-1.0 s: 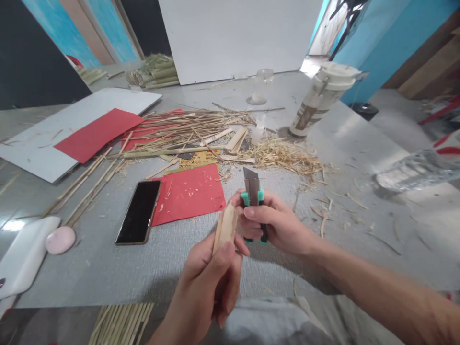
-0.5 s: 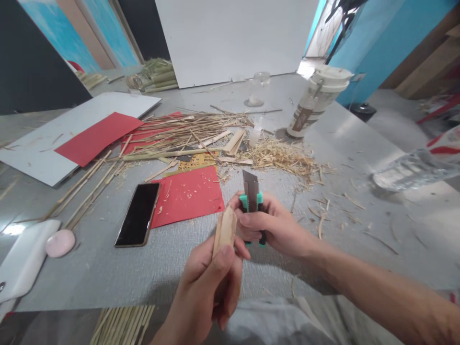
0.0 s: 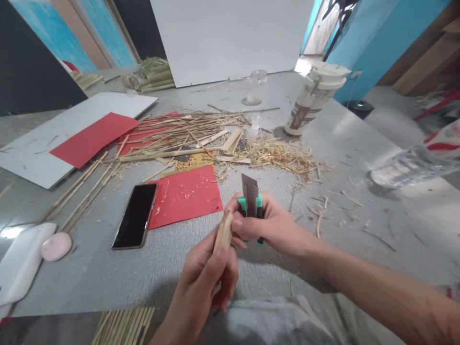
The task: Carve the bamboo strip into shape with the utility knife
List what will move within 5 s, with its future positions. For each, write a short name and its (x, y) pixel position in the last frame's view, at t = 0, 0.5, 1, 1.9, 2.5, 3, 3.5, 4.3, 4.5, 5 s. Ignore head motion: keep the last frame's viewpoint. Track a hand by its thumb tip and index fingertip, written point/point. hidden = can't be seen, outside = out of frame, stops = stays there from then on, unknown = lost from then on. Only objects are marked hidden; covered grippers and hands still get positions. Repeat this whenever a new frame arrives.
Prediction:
short flat bamboo strip: (224, 239) (226, 252) (207, 242) (206, 250) (195, 252) (204, 255) (201, 266) (198, 266) (197, 251) (199, 258)
green and black utility knife: (251, 204) (249, 212) (242, 212) (244, 216) (263, 189) (232, 236) (263, 180) (268, 167) (236, 230) (232, 235)
left hand: (227, 237)/(244, 245) (230, 254)/(234, 252) (217, 232)/(214, 234) (215, 240)/(214, 251) (201, 242)/(214, 245) (213, 252)/(219, 230) (209, 270)/(212, 249) (198, 260)/(213, 250) (197, 249)/(212, 262) (201, 258)/(206, 291)
right hand: (228, 228)/(228, 226) (226, 230)/(225, 228) (232, 223)/(245, 218) (234, 231)/(251, 221) (252, 194)/(272, 198) (219, 249)/(237, 239) (244, 190)/(265, 198) (254, 179)/(268, 190) (229, 238)/(247, 239) (220, 253)/(238, 240)

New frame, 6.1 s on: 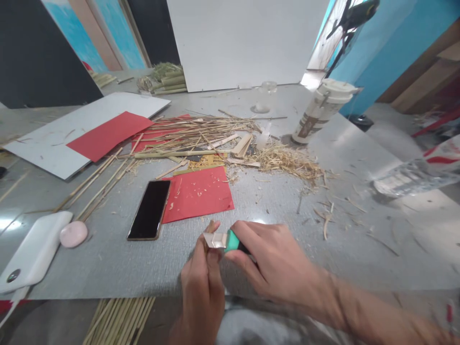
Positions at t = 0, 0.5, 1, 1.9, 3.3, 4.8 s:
short flat bamboo strip: (209, 247) (201, 246) (212, 249) (200, 239) hidden (240, 199)
green and black utility knife: (234, 241) (267, 197) (242, 240) (239, 230) (282, 163) (265, 179)
left hand: (209, 239)/(214, 225) (206, 248)/(210, 232) (216, 243)/(219, 225) (201, 240)/(209, 226) unknown
right hand: (224, 251)/(239, 253) (256, 198)/(268, 207) (233, 250)/(248, 254) (231, 234)/(247, 237) (289, 133)/(274, 156) (248, 179)/(243, 187)

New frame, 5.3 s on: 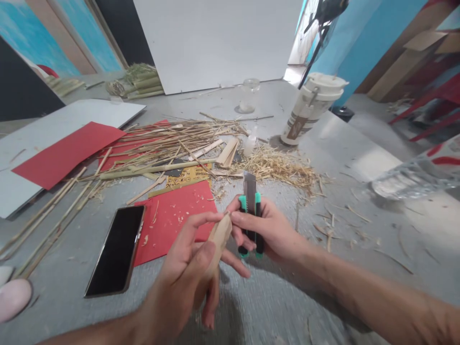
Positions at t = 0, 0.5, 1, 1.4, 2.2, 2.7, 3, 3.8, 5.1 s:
short flat bamboo strip: (218, 241) (218, 242) (203, 239) (182, 231) (186, 230) (187, 231) (185, 233) (186, 236) (183, 238)
green and black utility knife: (251, 209) (252, 212) (246, 203) (230, 222) (221, 229) (222, 231) (222, 232) (224, 221) (218, 233)
left hand: (213, 233)/(221, 220) (218, 232)/(225, 227) (216, 221)/(211, 239) (212, 235)/(186, 241) (215, 236)/(189, 242) (216, 235)/(190, 242) (213, 233)/(186, 247) (218, 241)/(194, 249) (212, 236)/(187, 250)
right hand: (229, 211)/(229, 222) (226, 228)/(224, 222) (240, 213)/(245, 213) (226, 233)/(231, 228) (217, 238)/(220, 233) (218, 240)/(219, 230) (218, 240)/(217, 227) (220, 234)/(220, 219) (216, 242)/(216, 227)

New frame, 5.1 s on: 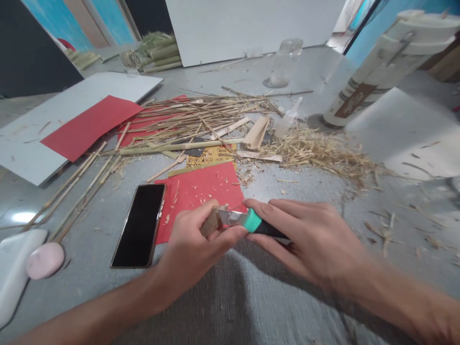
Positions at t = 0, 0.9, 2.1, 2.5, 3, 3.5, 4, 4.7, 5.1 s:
short flat bamboo strip: (211, 223) (210, 213) (213, 226) (211, 227) (212, 226) (212, 227) (212, 227) (210, 232) (209, 231)
green and black utility knife: (254, 222) (263, 203) (251, 220) (250, 221) (251, 221) (251, 223) (250, 222) (252, 227) (248, 226)
left hand: (244, 225)/(214, 236) (233, 210)/(209, 228) (236, 216)/(216, 246) (236, 218)/(216, 246) (239, 216)/(218, 253) (239, 224)/(212, 250) (238, 218)/(217, 252) (244, 224)/(207, 258) (238, 220)/(212, 257)
right hand: (254, 233)/(248, 215) (259, 218)/(255, 197) (246, 233)/(246, 207) (247, 233)/(244, 207) (246, 234)/(246, 206) (249, 236)/(243, 208) (246, 236)/(246, 208) (248, 239)/(245, 210) (242, 241)/(242, 209)

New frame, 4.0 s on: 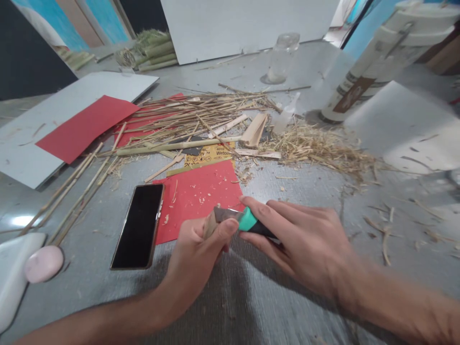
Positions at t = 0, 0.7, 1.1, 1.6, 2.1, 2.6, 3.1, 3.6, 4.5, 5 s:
short flat bamboo strip: (211, 226) (209, 231) (208, 230) (214, 225) (216, 228) (216, 238) (213, 248) (211, 246) (210, 244) (208, 242)
green and black utility knife: (249, 220) (251, 225) (247, 224) (262, 201) (255, 216) (254, 212) (256, 210) stops
left hand: (237, 216)/(217, 251) (243, 222)/(206, 257) (237, 218)/(212, 256) (231, 218)/(222, 254) (235, 222)/(233, 254) (235, 215)/(238, 253) (223, 218)/(242, 235) (221, 220)/(239, 235) (218, 216)/(238, 234) (209, 207)/(229, 221)
right hand: (245, 234)/(244, 206) (247, 238)/(244, 208) (241, 239)/(241, 207) (256, 211)/(252, 205) (250, 225)/(244, 215) (250, 222)/(243, 213) (253, 219)/(244, 208) (251, 218)/(244, 209) stops

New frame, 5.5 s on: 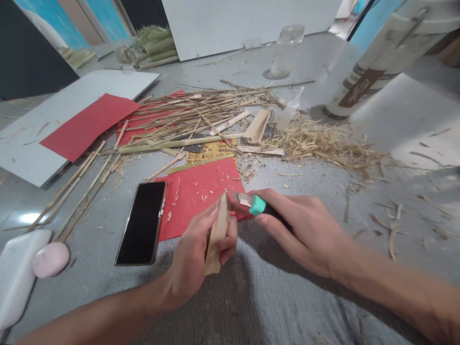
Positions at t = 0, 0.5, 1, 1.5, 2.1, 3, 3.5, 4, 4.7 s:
short flat bamboo strip: (217, 235) (222, 232) (226, 213) (228, 212) (224, 209) (215, 225) (220, 210) stops
green and black utility knife: (259, 205) (252, 219) (249, 225) (249, 229) (245, 226) stops
left hand: (220, 202)/(233, 231) (227, 211)/(233, 229) (242, 221)/(235, 242) (241, 220)/(232, 251) (236, 217)/(228, 249) (228, 214)/(226, 249) (227, 223)/(228, 249) (235, 215)/(227, 252) (231, 221)/(225, 250)
right hand: (254, 213)/(248, 209) (247, 232)/(255, 227) (240, 237)/(256, 237) (241, 240)/(254, 240) (237, 238)/(255, 242) stops

